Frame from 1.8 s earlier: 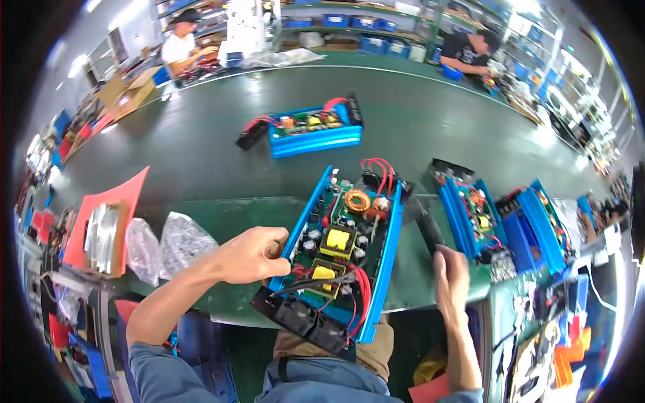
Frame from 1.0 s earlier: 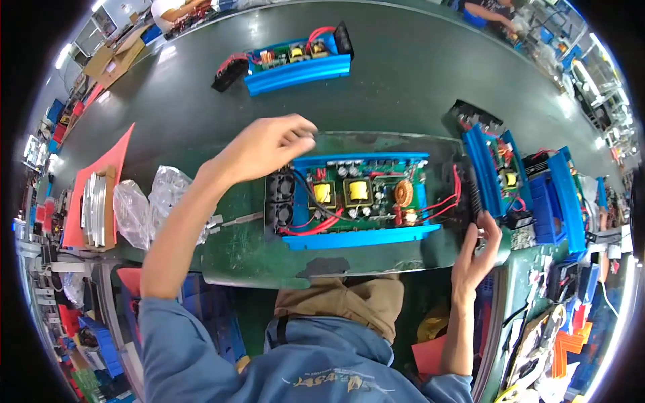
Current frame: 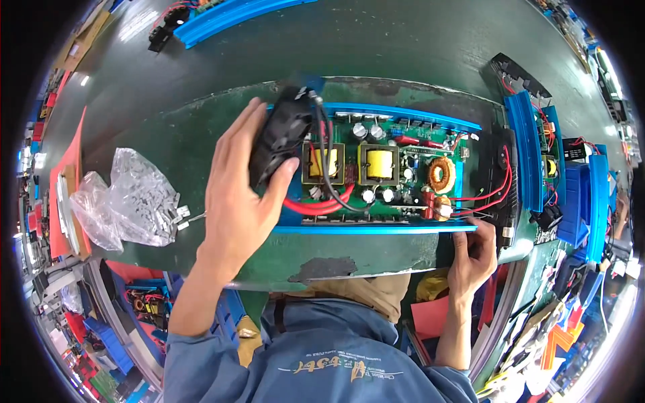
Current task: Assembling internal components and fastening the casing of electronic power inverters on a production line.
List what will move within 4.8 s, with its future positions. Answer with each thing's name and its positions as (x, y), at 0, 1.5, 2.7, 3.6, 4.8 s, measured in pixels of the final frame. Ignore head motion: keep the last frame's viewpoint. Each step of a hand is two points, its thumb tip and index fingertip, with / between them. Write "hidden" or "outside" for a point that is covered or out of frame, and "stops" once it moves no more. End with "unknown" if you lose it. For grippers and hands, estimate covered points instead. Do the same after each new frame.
black dual-fan end panel: (282, 131) (328, 113) (338, 101) stops
metal tweezers: (197, 217) (197, 217) (197, 217) (224, 283) (236, 305)
small metal clamp plate: hidden hidden hidden (164, 208) (322, 263)
left hand: (284, 162)/(261, 110) (280, 141)/(281, 103) (304, 233)/(290, 219) (238, 260)/(230, 254) (250, 272)/(247, 249)
right hand: (456, 229)/(465, 222) (339, 232)/(332, 216) (346, 174)/(378, 159) (170, 209)/(164, 204) (336, 263)/(327, 233)

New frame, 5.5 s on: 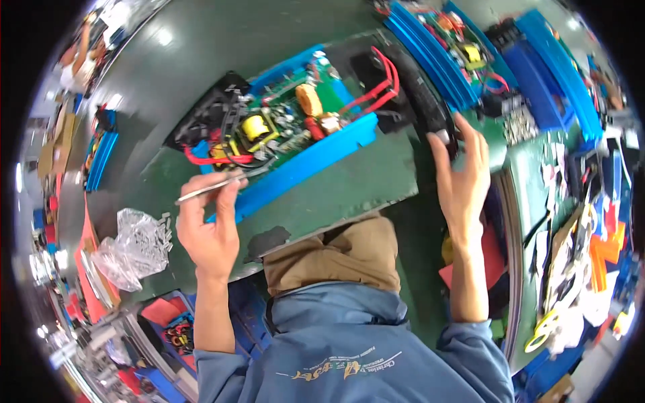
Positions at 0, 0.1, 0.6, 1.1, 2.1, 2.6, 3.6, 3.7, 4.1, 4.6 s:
blue inverter chassis with circuit board: (282, 131) (282, 131) (282, 131) (282, 131) (282, 131) (282, 131) (282, 131) (282, 131) (288, 146) (289, 149)
black electric screwdriver: (428, 106) (431, 113) (365, 238) (332, 241) (360, 260) (355, 261) (341, 272) (340, 271) (335, 265) (341, 258)
metal tweezers: (217, 185) (225, 173) (225, 164) (222, 163) (278, 230) (279, 236) (267, 264) (266, 266) hidden hidden
small metal clamp plate: (266, 168) (269, 162) hidden hidden (299, 167) (307, 173) hidden hidden hidden hidden
left hand: (227, 185)/(220, 177) (232, 175)/(225, 166) (235, 161)/(226, 149) (238, 159)/(226, 147) (281, 198)/(268, 180) (279, 201)/(271, 190) (172, 231)/(165, 220) (166, 173)/(164, 149) (305, 72)/(322, 70) (324, 71)/(329, 72)
right hand: (439, 138)/(454, 116) (427, 137)/(451, 110) (362, 296)/(369, 261) (335, 287)/(339, 244) (397, 266)/(358, 288) (377, 293)/(352, 289) (343, 317)/(338, 298) (343, 316)/(339, 298) (337, 314)/(336, 295) (341, 310)/(343, 293)

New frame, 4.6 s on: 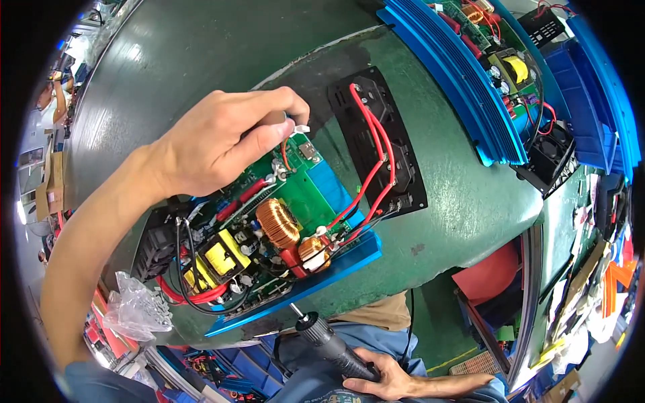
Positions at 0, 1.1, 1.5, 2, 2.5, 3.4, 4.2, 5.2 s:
black dual-fan end panel: (159, 244) (159, 244) (159, 244) (159, 244) (148, 278) stops
black electric screwdriver: (336, 348) (329, 352) (329, 351) (331, 346) (334, 345) (355, 337) (389, 319) (373, 322)
metal tweezers: hidden (240, 345) (240, 344) (265, 336) (265, 336) (321, 327) hidden hidden
left hand: (279, 128)/(292, 120) (211, 330)/(204, 329) (211, 331)/(202, 328) (174, 208)/(175, 166) (274, 125)/(277, 113) (273, 313)/(268, 288) (175, 321)/(172, 315) (135, 315)/(127, 307)
right hand: (340, 386)/(342, 367) (337, 386)/(331, 361) (337, 387)/(333, 363) (336, 381)/(334, 358) (339, 383)/(338, 364) (387, 356)/(350, 345) (412, 345)/(375, 326) (401, 351)/(373, 324)

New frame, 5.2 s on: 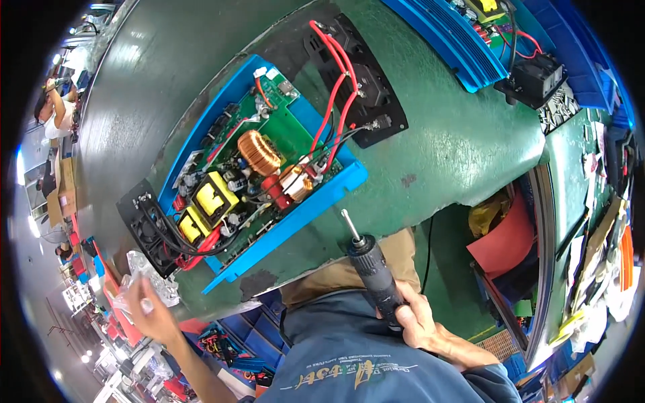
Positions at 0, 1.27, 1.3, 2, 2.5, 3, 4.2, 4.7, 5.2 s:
blue inverter chassis with circuit board: (247, 176) (244, 188) (245, 187) (250, 175) (244, 197) (243, 192) (244, 195) (230, 196) (248, 183)
black electric screwdriver: (376, 279) (381, 288) (382, 289) (364, 288) (332, 285) (324, 284) (323, 286) (335, 300) (360, 297)
left hand: (141, 285)/(134, 278) (244, 67)/(259, 72) (246, 67)/(260, 72) (266, 54)/(272, 64) (275, 49)/(281, 70) (279, 50)/(277, 70) (282, 46)/(279, 71) (280, 35)/(280, 64) (268, 52)/(279, 63)
right hand: (406, 310)/(377, 284) (385, 318)/(378, 290) (383, 320)/(378, 290) (363, 325)/(367, 287) (341, 327)/(349, 285) (338, 324)/(344, 283) (334, 329)/(343, 290) (388, 282)/(331, 316) (386, 299)/(349, 303)

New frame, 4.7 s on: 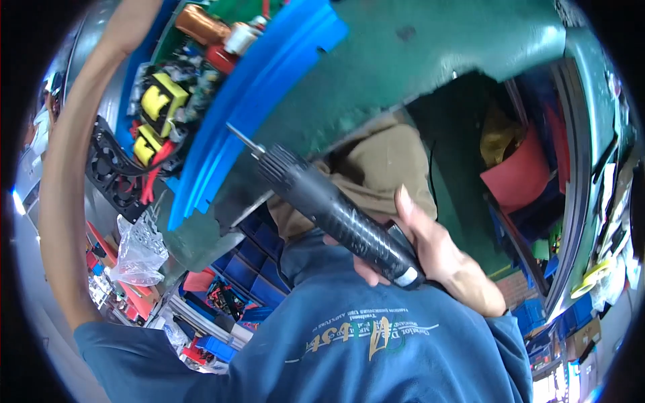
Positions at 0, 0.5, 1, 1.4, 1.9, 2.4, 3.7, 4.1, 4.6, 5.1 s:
blue inverter chassis with circuit board: (197, 86) (225, 78) (219, 82) stops
black electric screwdriver: (338, 215) (371, 214) (383, 201) (393, 191) (355, 200) (298, 213) (302, 231) (323, 243) stops
right hand: (405, 185)/(336, 239) (404, 212)/(358, 225) unknown

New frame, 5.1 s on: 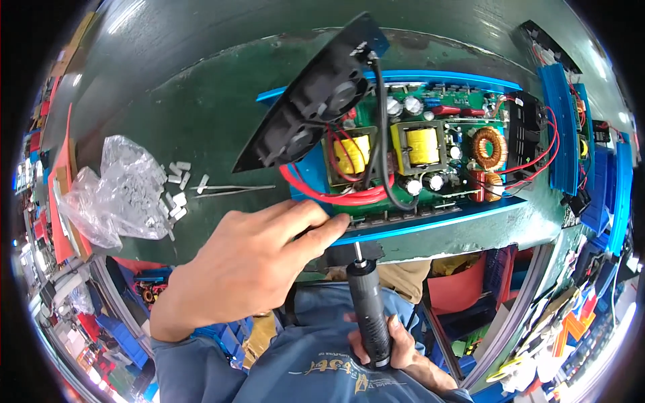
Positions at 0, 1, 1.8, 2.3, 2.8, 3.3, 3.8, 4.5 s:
black electric screwdriver: (369, 310) (415, 290) (416, 286) (418, 287) (386, 279) (391, 278) (384, 280) (384, 299)
small metal clamp plate: hidden hidden hidden (152, 168) (174, 141) (403, 205) (407, 198) (403, 193)
left hand: (307, 255)/(337, 224) (226, 162)/(219, 156) (139, 67)/(146, 75) (171, 156)/(173, 141) (156, 155)/(161, 133) (388, 198)/(399, 190) (392, 184)/(396, 182) (391, 207)/(402, 184)
right hand: (397, 315)/(344, 313) (430, 314)/(401, 288) (432, 307)/(402, 291) (433, 309)/(405, 285) (409, 307)/(388, 284) (413, 306)/(398, 279) (402, 305)/(391, 282) (418, 305)/(367, 305)

